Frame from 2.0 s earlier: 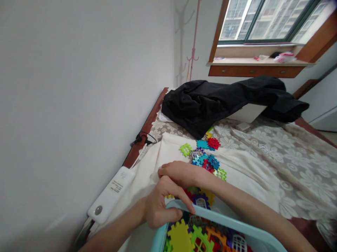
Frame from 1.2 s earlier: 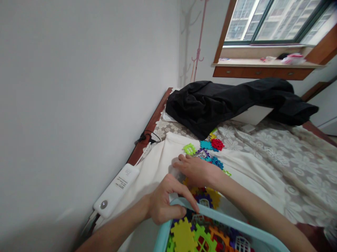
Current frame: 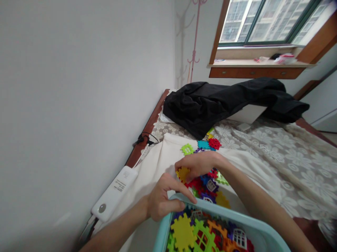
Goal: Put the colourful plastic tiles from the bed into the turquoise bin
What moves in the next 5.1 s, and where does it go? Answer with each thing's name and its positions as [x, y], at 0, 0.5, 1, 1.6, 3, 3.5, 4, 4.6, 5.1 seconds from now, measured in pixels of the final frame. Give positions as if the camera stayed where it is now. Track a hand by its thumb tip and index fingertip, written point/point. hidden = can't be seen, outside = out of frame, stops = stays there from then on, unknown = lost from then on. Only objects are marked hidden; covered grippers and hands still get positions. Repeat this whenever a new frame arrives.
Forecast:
handful of yellow and red tiles: [184, 174] [214, 234] hidden hidden hidden hidden hidden hidden hidden
handful of red, green and purple tiles: hidden hidden hidden hidden hidden [201, 183] [199, 177] [201, 181] [218, 156]
left hand: [186, 211]/[197, 205] [185, 205]/[192, 198] [183, 206]/[193, 198] [184, 203]/[195, 199] stops
right hand: [188, 186]/[178, 177] [224, 244]/[194, 206] [209, 180]/[194, 153] [210, 167]/[207, 160] [198, 187]/[189, 174] [204, 187]/[190, 178] [203, 190]/[192, 178] [206, 188]/[199, 183] [213, 165]/[206, 159]

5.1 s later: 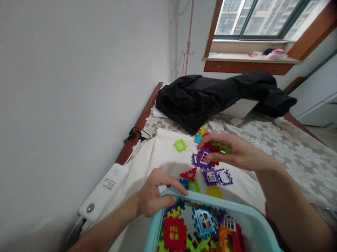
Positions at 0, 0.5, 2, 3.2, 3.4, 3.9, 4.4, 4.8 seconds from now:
turquoise plastic bin: [206, 225] [208, 227] [208, 227] [205, 227] [208, 229] [203, 235] [204, 236] [201, 238]
blue window tile: [184, 184] [184, 184] [184, 184] [184, 184] [184, 184] [184, 184] [184, 184] [211, 197]
solid yellow tile: [214, 192] [214, 192] [214, 192] [214, 192] [214, 192] [214, 192] [199, 187] [221, 200]
purple window tile: [224, 177] [224, 177] [224, 177] [224, 177] [224, 177] [225, 186] [199, 186] [187, 196]
handful of red, green and purple tiles: [211, 152] [226, 232] [226, 232] hidden hidden hidden hidden hidden
handful of purple, red and green tiles: hidden [199, 175] [191, 179] [210, 233] [197, 242] hidden hidden hidden
left hand: [178, 202]/[188, 197] [178, 202]/[186, 196] [177, 201]/[187, 196] [177, 201]/[187, 197] [176, 203]/[187, 198] [168, 217]/[174, 212] [171, 217]/[177, 213] [169, 215]/[177, 210]
right hand: [205, 161]/[198, 154] [211, 192]/[193, 163] [196, 191]/[187, 177] [231, 241]/[199, 195] [221, 184]/[206, 166] [226, 197]/[214, 180] [203, 199]/[189, 176] [185, 198]/[173, 185]

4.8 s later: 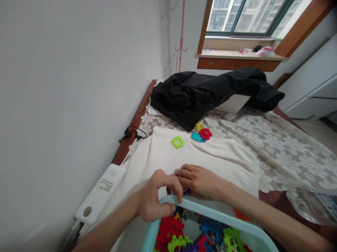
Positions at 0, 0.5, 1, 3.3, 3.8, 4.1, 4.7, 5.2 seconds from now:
turquoise plastic bin: [203, 230] [205, 232] [206, 231] [178, 184] [195, 190] [195, 193] [198, 204] [198, 212]
blue window tile: [208, 189] [235, 200] [231, 189] hidden hidden hidden hidden hidden
turquoise plastic tile: [197, 137] [197, 137] [197, 137] [197, 137] [197, 131] [196, 126] [201, 133] [201, 133]
solid yellow tile: [217, 192] [242, 204] [233, 188] hidden hidden hidden hidden hidden
left hand: [170, 211]/[178, 205] [171, 209]/[177, 201] [171, 206]/[176, 197] [164, 186]/[166, 179] [165, 185]/[168, 178] stops
right hand: [184, 193]/[173, 182] [239, 213]/[230, 193] [223, 190]/[220, 182] [204, 208]/[179, 192] [195, 130]/[197, 122] [191, 129]/[193, 126] [191, 131]/[191, 125] unknown

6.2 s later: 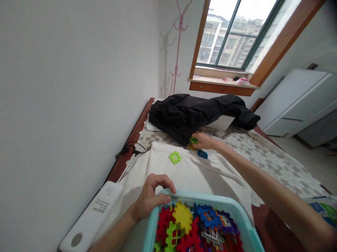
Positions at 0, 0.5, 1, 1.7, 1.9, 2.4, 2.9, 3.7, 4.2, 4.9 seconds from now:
turquoise plastic bin: [199, 225] [200, 225] [199, 226] [200, 227] [201, 228] [201, 230] [200, 228] [202, 238] [201, 233] [200, 226]
lime green window tile: [175, 157] [175, 157] [175, 157] [175, 157] [175, 157] [175, 157] [175, 157] [175, 157] [174, 161] [193, 148]
yellow plastic tile: [192, 147] [192, 147] [192, 147] [192, 147] [192, 147] [197, 147] [204, 148] [201, 154] [199, 163] [199, 163]
green plastic tile: [194, 141] [195, 139] [198, 144] [199, 142] [204, 139] [194, 145] [208, 139] [197, 151] [175, 159] [194, 147]
right hand: [194, 145]/[189, 140] [192, 143]/[189, 137] [196, 145]/[192, 141] [195, 146]/[193, 143] [197, 142]/[196, 140] [189, 149]/[189, 144] [199, 142]/[201, 141] [190, 151]/[190, 151] [169, 168]/[169, 159] [189, 149]/[191, 147]

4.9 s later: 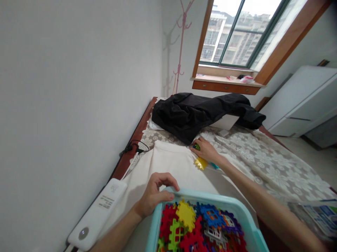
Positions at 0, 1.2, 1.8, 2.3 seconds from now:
turquoise plastic bin: [203, 224] [202, 236] [205, 238] [212, 181]
lime green window tile: [196, 147] [218, 158] hidden hidden
green plastic tile: [197, 146] [219, 157] hidden hidden
left hand: [174, 199]/[177, 191] [175, 198]/[178, 191] [175, 196]/[176, 189] [167, 169]/[174, 158]
right hand: [192, 148]/[194, 146] [213, 158]/[213, 157] [220, 231]/[203, 203] [228, 162]/[227, 162]

